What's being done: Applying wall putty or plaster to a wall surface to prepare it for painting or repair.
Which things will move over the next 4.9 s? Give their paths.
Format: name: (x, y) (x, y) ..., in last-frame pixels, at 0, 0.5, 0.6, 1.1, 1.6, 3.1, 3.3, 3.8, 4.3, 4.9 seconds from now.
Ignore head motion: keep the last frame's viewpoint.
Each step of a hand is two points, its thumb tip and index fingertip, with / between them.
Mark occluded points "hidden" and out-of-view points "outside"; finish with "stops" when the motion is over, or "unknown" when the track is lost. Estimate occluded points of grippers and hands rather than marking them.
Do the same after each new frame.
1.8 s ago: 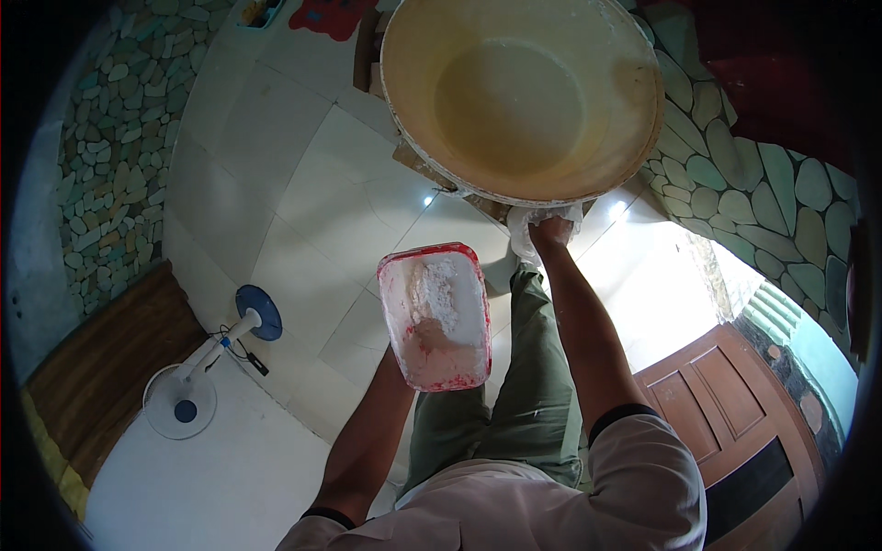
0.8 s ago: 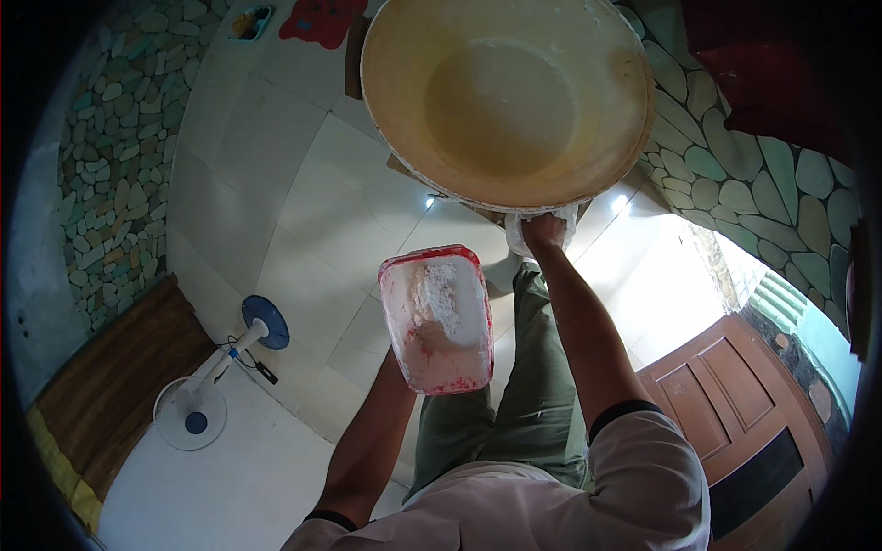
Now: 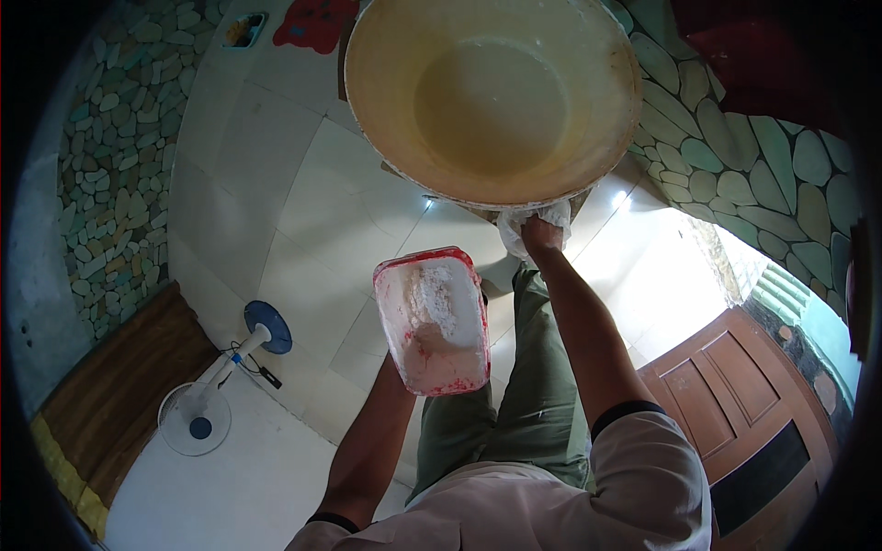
red plastic tub of white putty: hidden (433, 324) (434, 325) (439, 333) (505, 283) (530, 339) (522, 340) (527, 328) (520, 337) (513, 361)
right hand: (525, 223)/(527, 225) (530, 210)/(532, 204) (529, 212)/(532, 207) (523, 218)/(536, 212) (560, 242)/(558, 230) (586, 347)/(581, 298) (572, 368)/(570, 310) (575, 389)/(558, 313) (493, 370)/(476, 294) (538, 488)/(532, 420)

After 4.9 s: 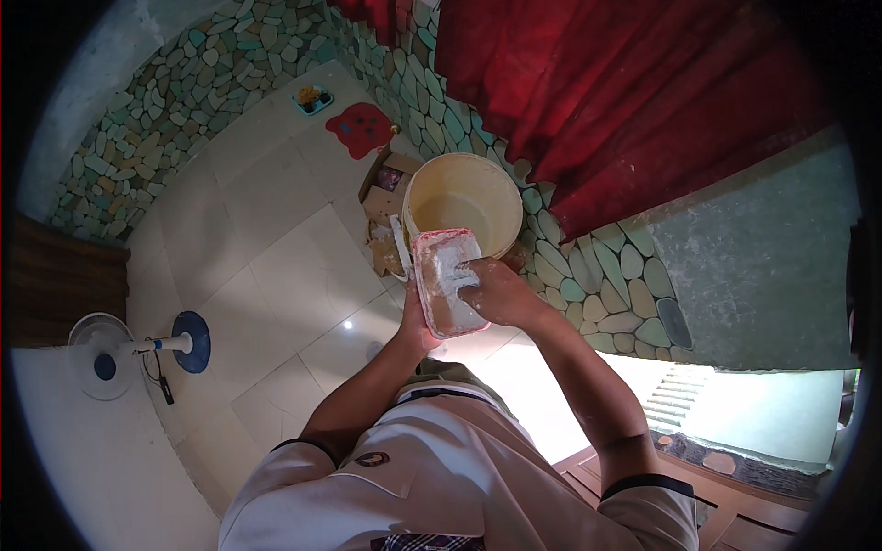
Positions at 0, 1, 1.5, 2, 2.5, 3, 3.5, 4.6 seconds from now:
red plastic tub of white putty: (451, 282) (450, 280) (455, 279) (453, 279) (441, 288) (388, 298) (365, 329) (370, 323)
left hand: (423, 263)/(458, 256) (425, 264)/(458, 254) (428, 263)/(461, 255) (427, 258)/(461, 251) (420, 264)/(453, 255) (369, 288)/(399, 276) (353, 306)/(382, 303) (358, 306)/(385, 303)
right hand: (464, 292)/(461, 276) (464, 271)/(453, 250) (468, 269)/(452, 246) (462, 273)/(460, 256) (461, 271)/(454, 252) (484, 293)/(478, 284) (447, 315)/(449, 309) (439, 311)/(438, 312)

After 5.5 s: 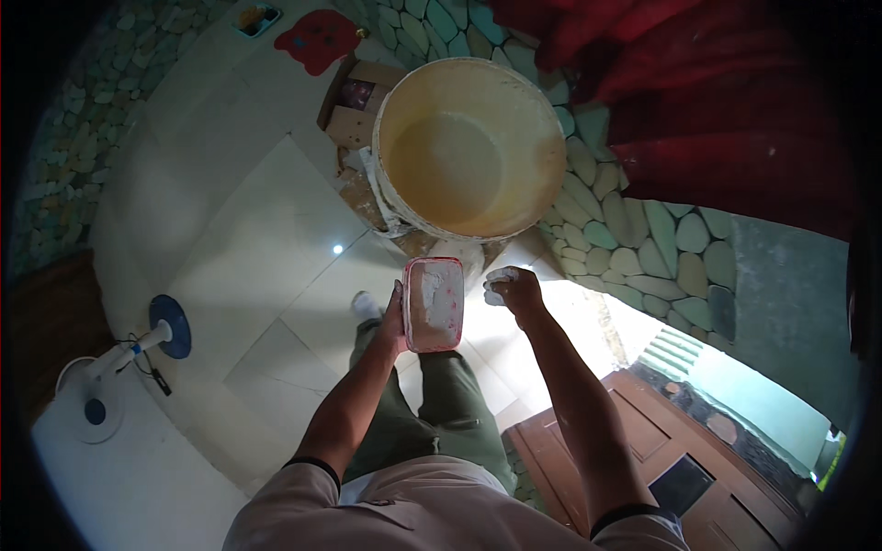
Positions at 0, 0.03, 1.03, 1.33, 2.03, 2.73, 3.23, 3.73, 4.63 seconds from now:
red plastic tub of white putty: (434, 304) (436, 305) (476, 339) (453, 346) (432, 349) (429, 364) (424, 362) (433, 342) (489, 325)
left hand: (403, 278)/(437, 279) (407, 279)/(441, 279) (441, 300)/(497, 298) (419, 306)/(479, 303) (397, 313)/(453, 309) (392, 327)/(454, 323) (389, 328)/(447, 317) (399, 310)/(463, 296) (445, 300)/(510, 266)
right hand: (496, 284)/(495, 277) (497, 288)/(495, 279) (503, 321)/(496, 306) (466, 323)/(456, 308) (458, 346)/(441, 326) (443, 387)/(445, 341) (473, 381)/(469, 331) (442, 371)/(436, 326) (486, 334)/(469, 289)

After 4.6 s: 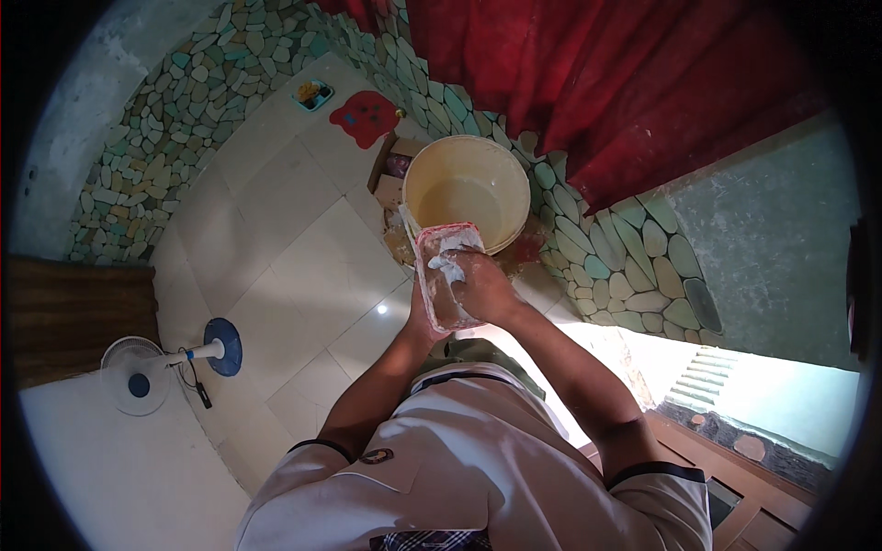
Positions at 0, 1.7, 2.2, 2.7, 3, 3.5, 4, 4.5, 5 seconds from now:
red plastic tub of white putty: (452, 277) (414, 326) (400, 359) (384, 329) (392, 331) (396, 330) (399, 330) (392, 324) (412, 320)
left hand: (425, 259)/(462, 245) (392, 315)/(418, 297) (372, 332)/(397, 331) (364, 308)/(396, 303) (370, 308)/(402, 304) unknown
right hand: (453, 286)/(442, 261) (500, 275)/(490, 263) (468, 301)/(469, 294) (460, 300)/(469, 295) (461, 299)/(468, 297) (461, 298)/(461, 302) (462, 301)/(466, 297) (464, 301)/(464, 298) (466, 301)/(472, 293)

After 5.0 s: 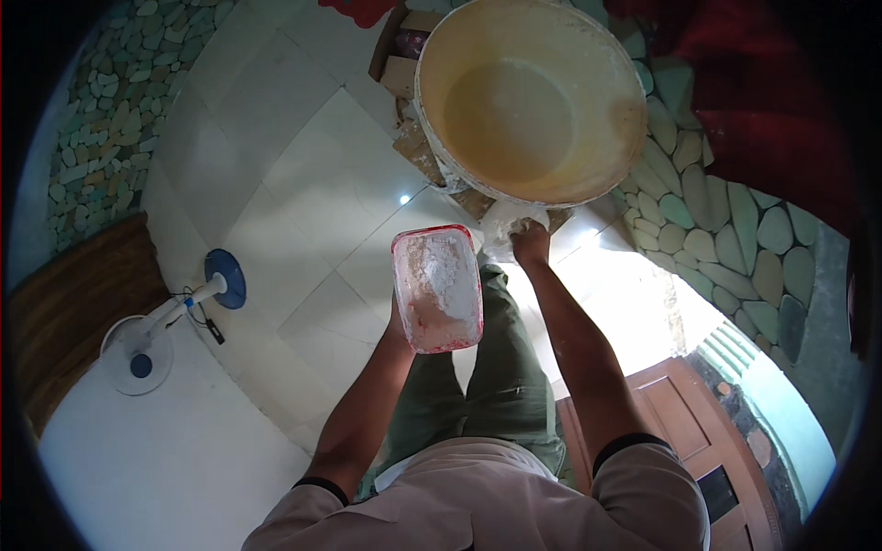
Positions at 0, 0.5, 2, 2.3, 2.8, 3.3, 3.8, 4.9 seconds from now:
red plastic tub of white putty: (438, 289) (498, 270) (515, 270) (517, 270) (505, 265) (499, 262) (492, 267) (490, 266)
left hand: (410, 269)/(445, 249) (460, 243)/(500, 237) (464, 243)/(507, 229) (470, 242)/(506, 230) (467, 231)/(514, 221) (456, 231)/(505, 218) (439, 243)/(485, 225) (429, 249)/(482, 224)
right hand: (512, 235)/(520, 223) (546, 256)/(542, 243) (527, 264)/(514, 234) (510, 254)/(505, 221) (530, 285)/(515, 252) (530, 291)/(512, 265) (544, 281)/(518, 268) (506, 294)/(492, 265)

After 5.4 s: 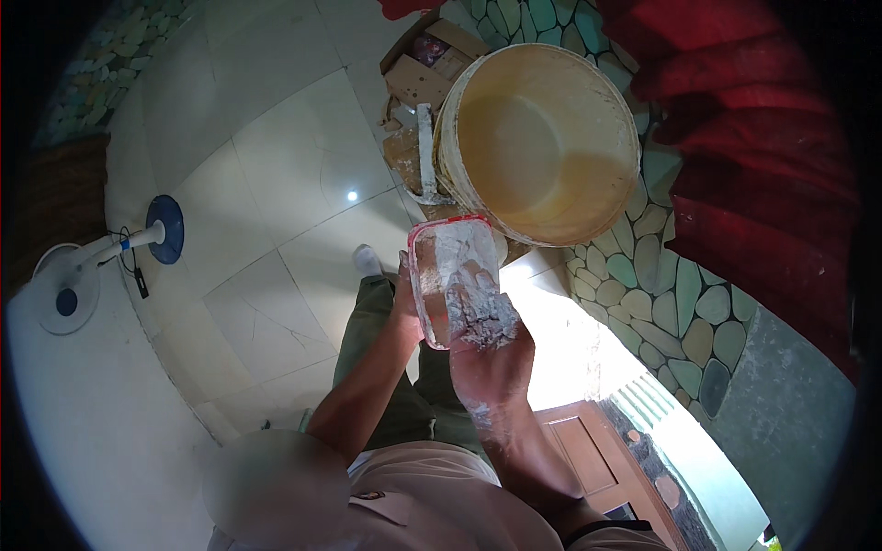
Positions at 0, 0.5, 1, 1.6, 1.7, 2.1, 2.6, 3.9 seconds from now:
red plastic tub of white putty: (453, 281) (459, 282) (450, 284) (460, 288) (460, 289) (456, 289) (440, 284) (384, 281)
left hand: (418, 245)/(464, 240) (412, 245)/(462, 240) (404, 251)/(457, 243) (410, 246)/(467, 242) (414, 245)/(469, 241) (421, 245)/(465, 242) (404, 239)/(455, 239) (362, 246)/(409, 247)
right hand: (511, 301)/(485, 278) (531, 301)/(504, 273) (446, 335)/(441, 295) (484, 332)/(480, 289) (478, 332)/(472, 291) (474, 331)/(470, 293) (500, 324)/(500, 294) (468, 247)/(467, 244)

